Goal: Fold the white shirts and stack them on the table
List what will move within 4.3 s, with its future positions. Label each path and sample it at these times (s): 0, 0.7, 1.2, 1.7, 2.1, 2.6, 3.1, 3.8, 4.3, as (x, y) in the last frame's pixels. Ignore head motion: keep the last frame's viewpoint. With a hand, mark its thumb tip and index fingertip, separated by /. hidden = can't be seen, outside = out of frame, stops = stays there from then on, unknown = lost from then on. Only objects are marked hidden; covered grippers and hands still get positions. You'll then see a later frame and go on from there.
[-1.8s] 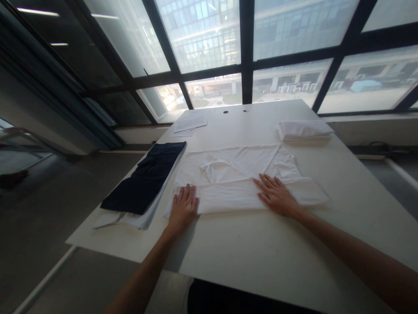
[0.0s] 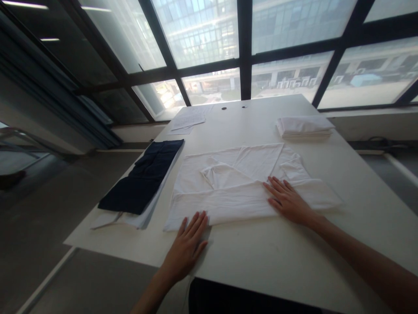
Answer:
white shirt: (243, 182) (243, 182) (239, 185) (238, 188) (239, 185) (239, 191) (239, 192) (241, 193) (244, 192)
left hand: (205, 240)/(207, 219) (199, 231)/(204, 212) (190, 160)/(190, 154) (193, 159)/(190, 156) (190, 152)/(189, 153) (181, 175)/(185, 173) (185, 194)/(190, 192) (184, 202)/(189, 202) (219, 182)/(219, 172)
right hand: (270, 199)/(263, 183) (271, 195)/(264, 182) (267, 149)/(263, 143) (263, 148)/(257, 144) (264, 144)/(261, 145) (275, 159)/(270, 159) (280, 170)/(271, 170) (284, 176)/(275, 177) (249, 171)/(244, 164)

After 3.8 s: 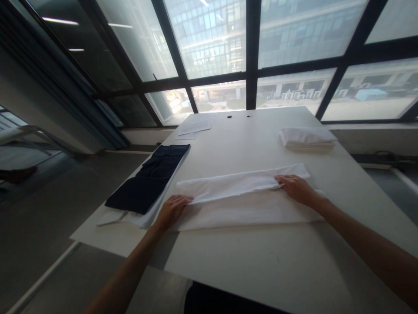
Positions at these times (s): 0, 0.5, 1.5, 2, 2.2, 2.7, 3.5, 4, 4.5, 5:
white shirt: (243, 199) (246, 198) (246, 198) (236, 189) (237, 188) (242, 189) (247, 189) stops
left hand: (188, 205)/(192, 205) (222, 187)/(223, 177) (198, 204)/(207, 194) (188, 161)/(189, 161) (190, 158)/(193, 151) (208, 171)/(205, 172) (208, 180)/(209, 179) (206, 186)/(213, 185) (214, 192)/(212, 178) (204, 188)/(203, 178)
right hand: (287, 185)/(277, 185) (252, 177)/(247, 170) (247, 197)/(241, 183) (255, 159)/(256, 161) (252, 154)/(252, 153) (236, 161)/(233, 157) (224, 171)/(220, 172) (226, 173)/(222, 177) (219, 188)/(218, 176) (236, 170)/(233, 162)

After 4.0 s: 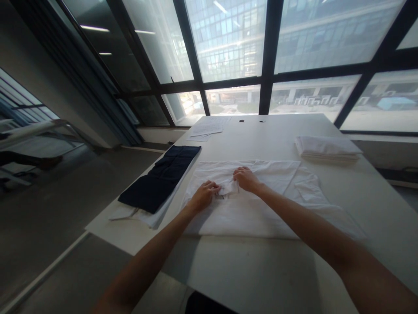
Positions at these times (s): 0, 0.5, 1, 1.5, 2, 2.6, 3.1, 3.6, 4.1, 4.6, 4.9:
white shirt: (258, 199) (260, 199) (260, 199) (255, 196) (258, 194) (256, 209) (259, 210) stops
left hand: (215, 190)/(223, 190) (223, 197)/(222, 183) (214, 192)/(213, 182) (209, 165)/(210, 160) (202, 161)/(201, 161) (189, 202)/(201, 196) (243, 186)/(245, 177) (208, 189)/(205, 180) (200, 189)/(198, 181) (268, 192)/(266, 181) (282, 211)/(279, 193)
right hand: (236, 179)/(232, 182) (229, 194)/(228, 181) (248, 176)/(244, 167) (284, 165)/(275, 160) (289, 164)/(287, 164) (306, 197)/(296, 198) (261, 178)/(257, 171) (258, 184)/(259, 174) (294, 182)/(295, 173) (297, 189)/(293, 178) (317, 189)/(315, 180)

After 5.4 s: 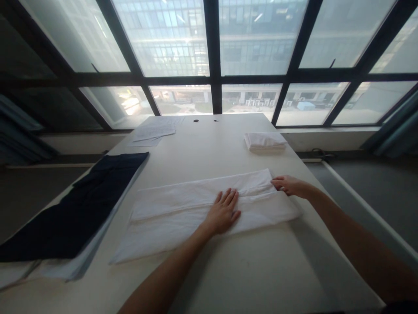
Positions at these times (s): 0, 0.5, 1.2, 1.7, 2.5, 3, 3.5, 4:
white shirt: (208, 209) (197, 213) (184, 217) (188, 215) (190, 214) (191, 212) (190, 212) (194, 214)
left hand: (239, 211)/(238, 193) (238, 207)/(240, 194) (220, 189)/(221, 178) (223, 194)/(222, 179) (223, 220)/(226, 205) (217, 197)/(214, 186) (209, 192)/(208, 190) (169, 211)/(174, 197)

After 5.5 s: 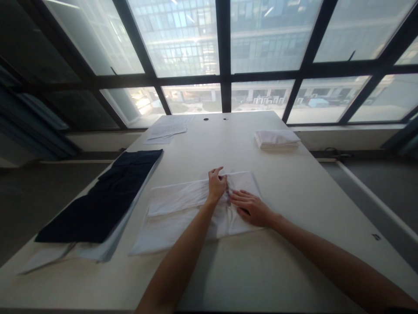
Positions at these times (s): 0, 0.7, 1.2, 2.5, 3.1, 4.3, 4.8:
white shirt: (199, 212) (203, 211) (203, 211) (203, 211) (208, 210) (224, 206) (223, 205)
left hand: (225, 175)/(223, 166) (234, 185)/(234, 176) (233, 185)/(234, 175) (159, 208)/(155, 200) (158, 212)/(155, 218) (212, 202)/(210, 197) (215, 212)/(216, 199)
right hand: (239, 209)/(227, 203) (238, 185)/(235, 176) (242, 190)/(242, 178) (233, 193)/(231, 183) (233, 194)/(232, 183) (232, 194)/(231, 184) (227, 201)/(221, 191)

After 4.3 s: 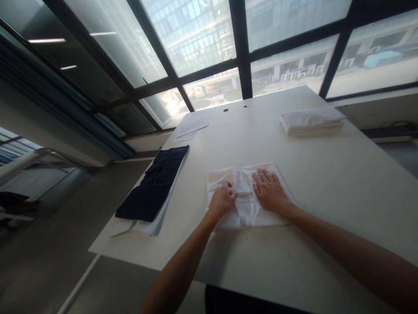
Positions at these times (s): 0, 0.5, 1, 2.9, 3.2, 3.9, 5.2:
left hand: (234, 193)/(233, 188) (237, 203)/(238, 189) (232, 222)/(236, 204) (218, 208)/(216, 191) (217, 210)/(214, 195) (230, 210)/(227, 194) (212, 238)/(216, 224)
right hand: (255, 184)/(253, 174) (249, 192)/(242, 181) (250, 192)/(243, 184) (221, 199)/(216, 195) (224, 172)/(223, 170) (209, 172)/(209, 174) (233, 184)/(231, 181)

